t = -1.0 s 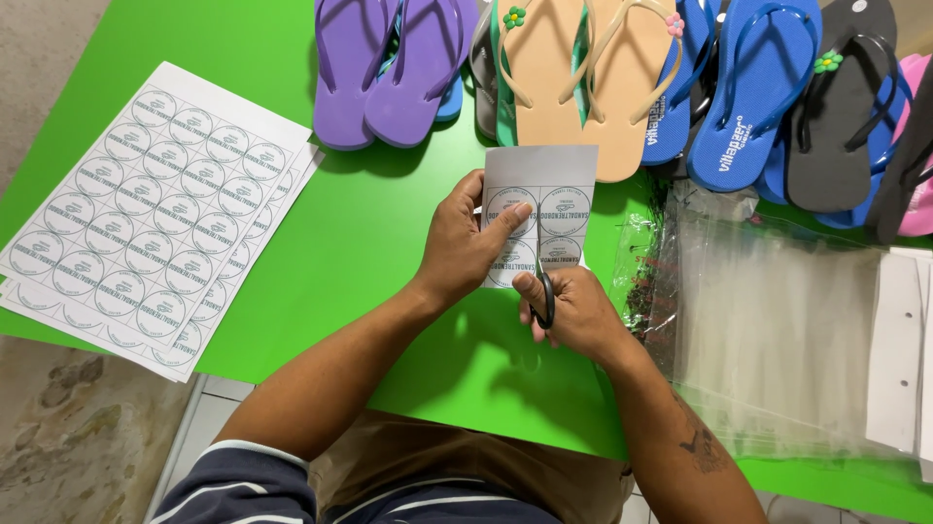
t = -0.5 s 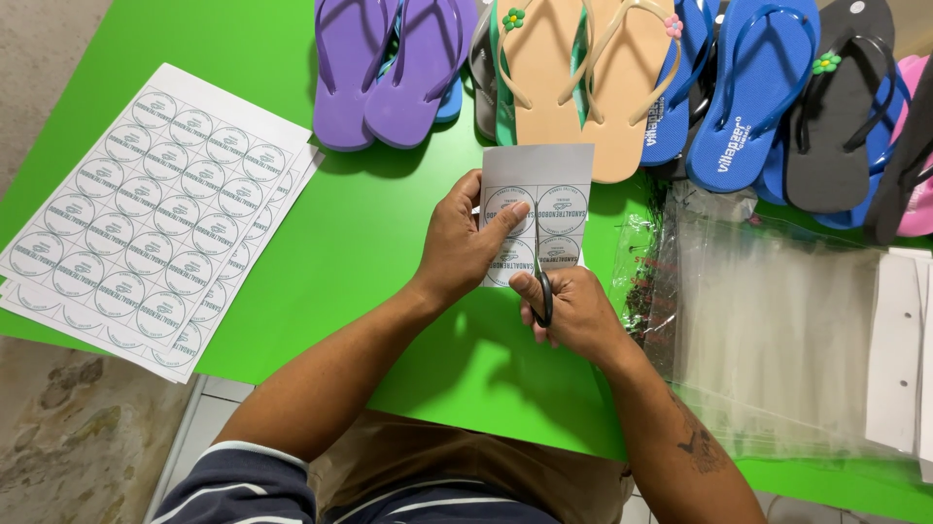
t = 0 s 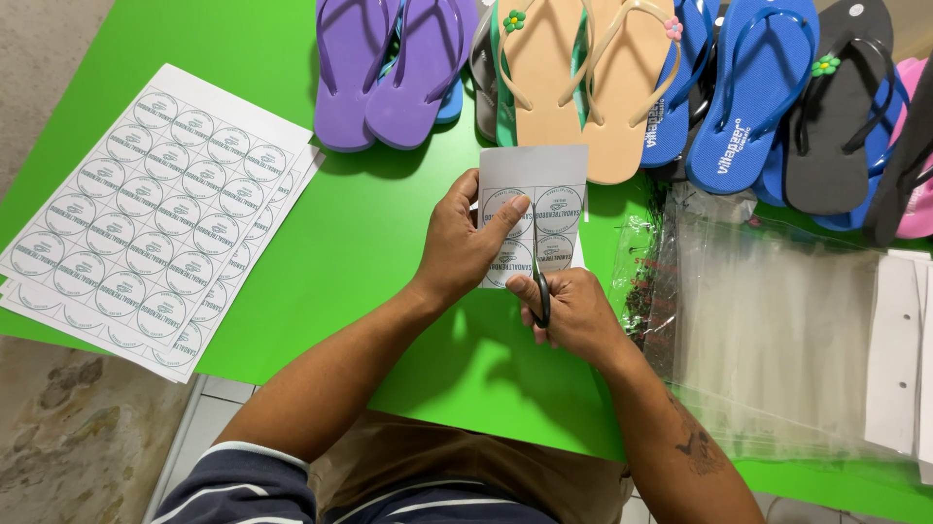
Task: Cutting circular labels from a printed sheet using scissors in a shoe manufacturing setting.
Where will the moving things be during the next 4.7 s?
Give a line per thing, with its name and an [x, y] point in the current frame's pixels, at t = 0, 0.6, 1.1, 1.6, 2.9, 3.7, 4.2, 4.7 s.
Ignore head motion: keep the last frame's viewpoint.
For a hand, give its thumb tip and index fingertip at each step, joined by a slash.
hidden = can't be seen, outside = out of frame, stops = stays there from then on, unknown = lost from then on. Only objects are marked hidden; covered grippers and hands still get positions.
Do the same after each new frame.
small printed label sheet piece: [531, 213] [537, 227] [534, 225] [531, 227] [532, 239] [536, 252] stops

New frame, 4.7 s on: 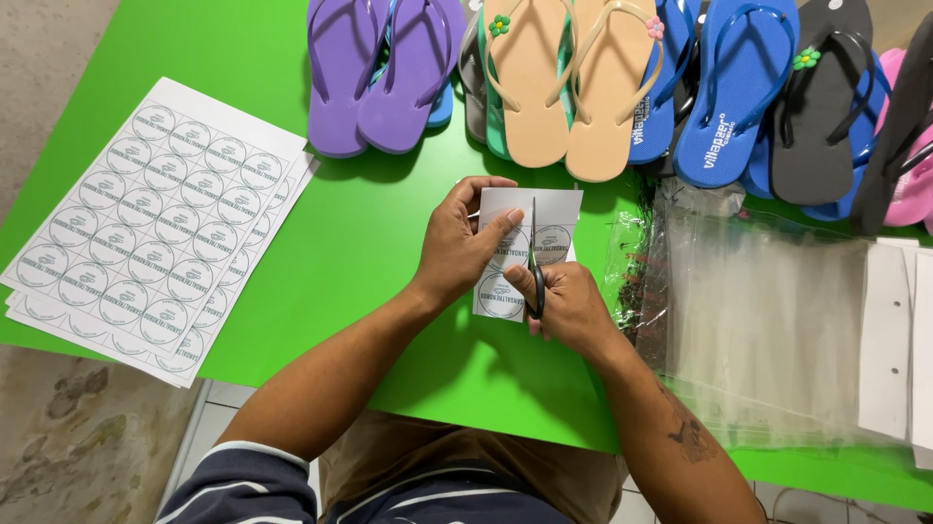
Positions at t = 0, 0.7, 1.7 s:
small printed label sheet piece: [522, 247] [522, 257] [494, 270]
left hand: [517, 213]/[510, 186] [519, 212]/[508, 219] [532, 222]/[508, 196]

